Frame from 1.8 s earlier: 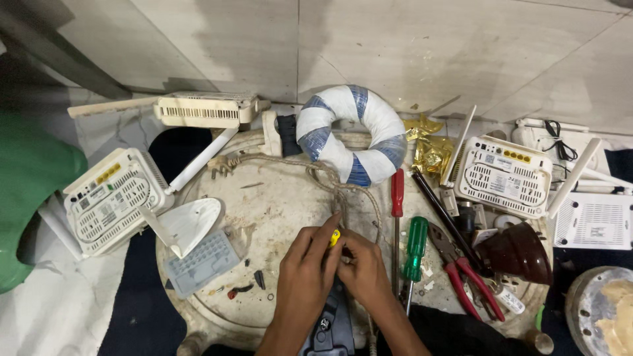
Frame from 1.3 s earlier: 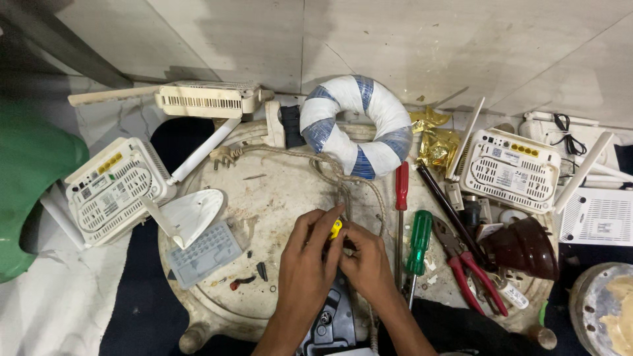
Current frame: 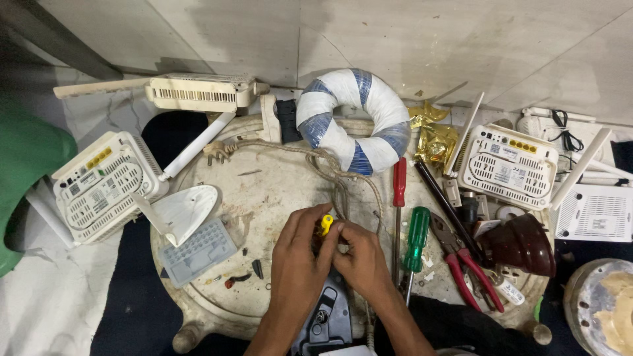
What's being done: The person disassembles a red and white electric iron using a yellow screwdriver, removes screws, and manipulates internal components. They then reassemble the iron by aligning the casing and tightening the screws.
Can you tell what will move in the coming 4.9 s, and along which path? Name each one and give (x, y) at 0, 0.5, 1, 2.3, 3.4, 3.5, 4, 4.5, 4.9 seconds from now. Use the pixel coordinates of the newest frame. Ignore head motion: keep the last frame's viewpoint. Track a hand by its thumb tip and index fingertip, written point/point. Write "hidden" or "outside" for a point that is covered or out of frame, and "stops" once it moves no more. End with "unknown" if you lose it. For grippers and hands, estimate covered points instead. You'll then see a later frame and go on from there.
yellow screwdriver: (325, 224) (329, 222) (326, 209) (374, 234) (346, 236) (344, 239) (340, 241) (342, 239) (352, 235)
red and white iron casing: (348, 351) (348, 351) (348, 351) outside outside outside outside outside outside
left hand: (335, 228)/(326, 205) (334, 228)/(328, 207) (330, 227)/(320, 202) outside (358, 329)/(366, 318) (358, 314)/(363, 304) (355, 299)/(351, 289) (356, 294)/(348, 282) (367, 291)/(357, 271)
right hand: (333, 243)/(332, 231) (332, 240)/(331, 229) (333, 235)/(333, 223) (364, 249)/(362, 234) (344, 252)/(335, 243) (343, 258)/(332, 248) (344, 255)/(329, 251) (339, 266)/(330, 248) (354, 242)/(339, 252)

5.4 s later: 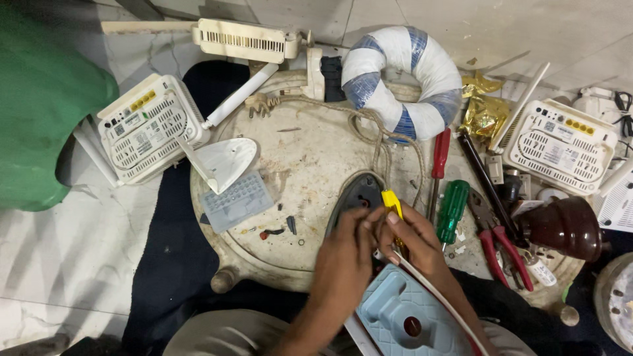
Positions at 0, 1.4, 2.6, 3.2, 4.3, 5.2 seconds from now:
yellow screwdriver: (393, 206) (385, 216) (388, 207) (381, 208) (365, 215) (390, 206)
red and white iron casing: (413, 318) (381, 330) (382, 326) (374, 326) stops
dark grey iron base: (356, 206) (358, 222) (354, 229) stops
tiny black iron part: (279, 207) (279, 207) hidden hidden hidden (360, 209)
left hand: (365, 223)/(362, 213) (352, 242)/(336, 212) (273, 228)/(270, 226) (273, 222)/(276, 217) (293, 195)/(292, 193) (349, 216)/(352, 202)
right hand: (393, 214)/(370, 219) (380, 228)/(366, 223) (383, 218)/(366, 216) (375, 217)/(365, 214) (362, 225)/(362, 220) (383, 219)/(375, 210)

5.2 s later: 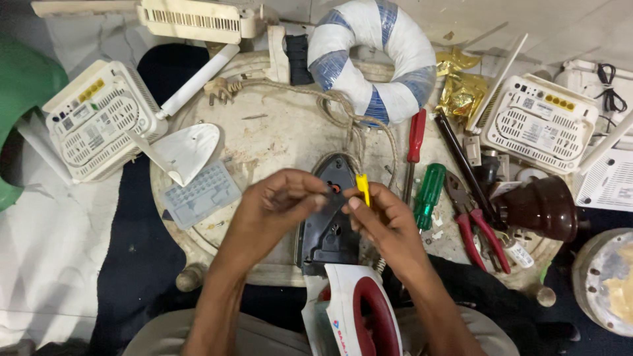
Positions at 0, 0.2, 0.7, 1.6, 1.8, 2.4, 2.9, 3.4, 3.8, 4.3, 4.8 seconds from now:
yellow screwdriver: (363, 191) (368, 200) (373, 213) (378, 215) (379, 215) (383, 216) (386, 221) (386, 211) (367, 199) (350, 196) (357, 192)
tiny black iron part: (329, 196) (340, 208) (344, 216) (349, 213) (350, 215) (353, 216) (352, 216) (348, 204) (335, 197) hidden hidden
left hand: (318, 203)/(321, 189) (327, 210)/(329, 190) (328, 218)/(335, 201) (331, 215)/(339, 201) (332, 217)/(340, 202) (336, 214)/(343, 201) (336, 214)/(346, 201) (332, 205)/(342, 194) (323, 196)/(328, 190) (261, 191)/(265, 181) (298, 200)/(287, 183)
right hand: (356, 205)/(348, 195) (353, 211)/(348, 203) (351, 222)/(351, 212) (356, 225)/(356, 215) (354, 224)/(355, 215) (357, 221)/(356, 212) (357, 224)/(365, 212) (365, 213)/(354, 206) (348, 204)/(339, 201) (335, 207)/(330, 196) (345, 198)/(338, 187)

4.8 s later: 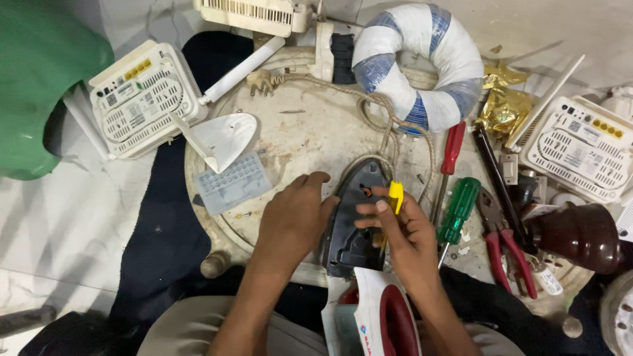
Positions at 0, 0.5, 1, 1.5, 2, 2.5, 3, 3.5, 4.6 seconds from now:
yellow screwdriver: (395, 201) (412, 212) (383, 232) (380, 242) (382, 234) (387, 224) (383, 228) (395, 218) (423, 200)
red and white iron casing: (372, 316) (372, 316) (386, 341) (380, 326) (373, 321) (371, 310) (375, 318) (381, 321) (392, 317)
dark grey iron base: (356, 218) (356, 218) (356, 218) (356, 218) (356, 218) (356, 218) (356, 218) (356, 218) (366, 195)
left hand: (333, 201)/(322, 183) (351, 206)/(348, 201) (349, 278)/(357, 253) (366, 282)/(373, 260) (367, 273)/(366, 256) (363, 267)/(367, 252) (366, 258)/(362, 252) (344, 231)/(337, 215) (351, 253)/(349, 243)
right hand: (382, 206)/(374, 193) (415, 200)/(402, 190) (376, 247)/(371, 235) (379, 257)/(375, 244) (374, 246)/(366, 239) (379, 234)/(377, 237) (377, 239)/(371, 233) (386, 227)/(375, 235) (417, 203)/(407, 217)

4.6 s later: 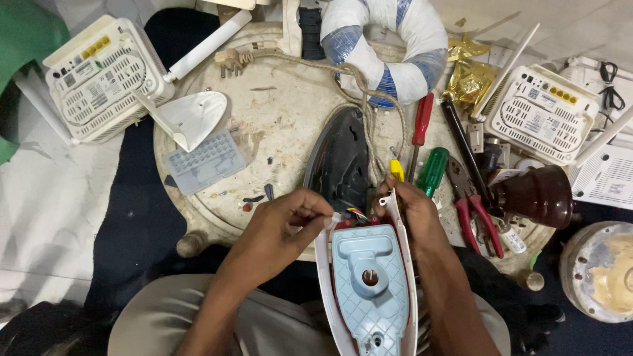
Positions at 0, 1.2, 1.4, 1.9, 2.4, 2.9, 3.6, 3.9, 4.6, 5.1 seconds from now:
yellow screwdriver: (397, 172) (409, 181) (424, 177) (463, 177) (438, 175) (381, 178) (357, 188) (355, 172) (370, 152) (380, 167)
red and white iron casing: (370, 282) (349, 275) (359, 271) (374, 244) (358, 256) (339, 272) (334, 272) (347, 267) (367, 233) (354, 170)
dark grey iron base: (339, 163) (341, 163) (341, 155) (344, 116) (339, 120) (325, 151) (316, 144) stops
beige braided power cord with plug: (353, 85) (353, 85) (353, 85) (361, 52) (357, 53) (351, 80) stops
left hand: (328, 222)/(325, 214) (337, 245)/(340, 226) (344, 244)/(346, 227) (336, 248)/(357, 224) (344, 234)/(349, 211) (328, 238)/(326, 223) (309, 224)/(302, 187) (300, 224)/(304, 188) (312, 237)/(314, 214) (305, 192)/(310, 188)
right hand: (392, 175)/(382, 190) (402, 181)/(389, 194) (416, 178)/(397, 197) (450, 183)/(429, 191) (422, 181)/(405, 186) (370, 182)/(356, 196) (347, 195)/(340, 199) (346, 179)/(338, 189) (365, 163)/(351, 172) (383, 176)/(377, 174)

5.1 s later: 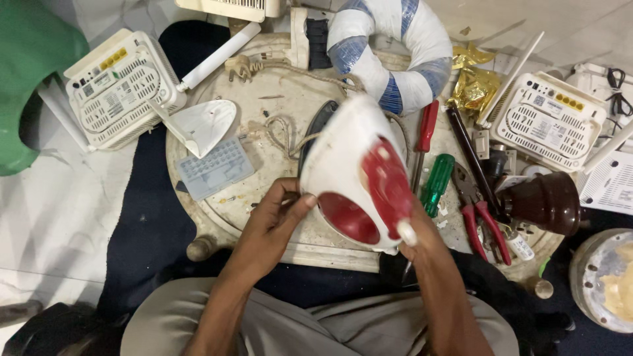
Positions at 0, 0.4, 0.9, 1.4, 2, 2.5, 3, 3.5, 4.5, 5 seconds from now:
yellow screwdriver: (384, 175) (391, 185) (388, 159) (358, 124) (349, 122) (397, 119) (418, 134) (390, 150) (381, 170) (377, 181)
red and white iron casing: (358, 178) (349, 186) (367, 240) (373, 246) (353, 227) (356, 252) (384, 270) (362, 242) (351, 204) (344, 202)
dark grey iron base: (316, 129) (316, 129) (316, 129) (316, 129) (316, 129) (369, 175) (361, 191) (347, 162) hidden hidden
beige braided power cord with plug: (341, 84) (341, 84) (341, 84) (326, 112) (357, 97) (377, 103) (386, 112) stops
left hand: (309, 200)/(314, 196) (312, 201)/(314, 186) (328, 246)/(323, 214) (342, 282)/(334, 235) (344, 268)/(341, 231) (339, 288)/(336, 217) (352, 296)/(363, 221) (321, 189)/(337, 183) (311, 194)/(311, 201) (305, 191)/(308, 200)
right hand: (387, 185)/(381, 182) (381, 200)/(378, 199) (381, 169)/(384, 148) (350, 131)/(355, 113) (342, 132)/(347, 123) (381, 123)/(367, 131) (398, 144)/(382, 146) (375, 158)/(366, 157) (395, 196)/(396, 184) (466, 198)/(478, 190)

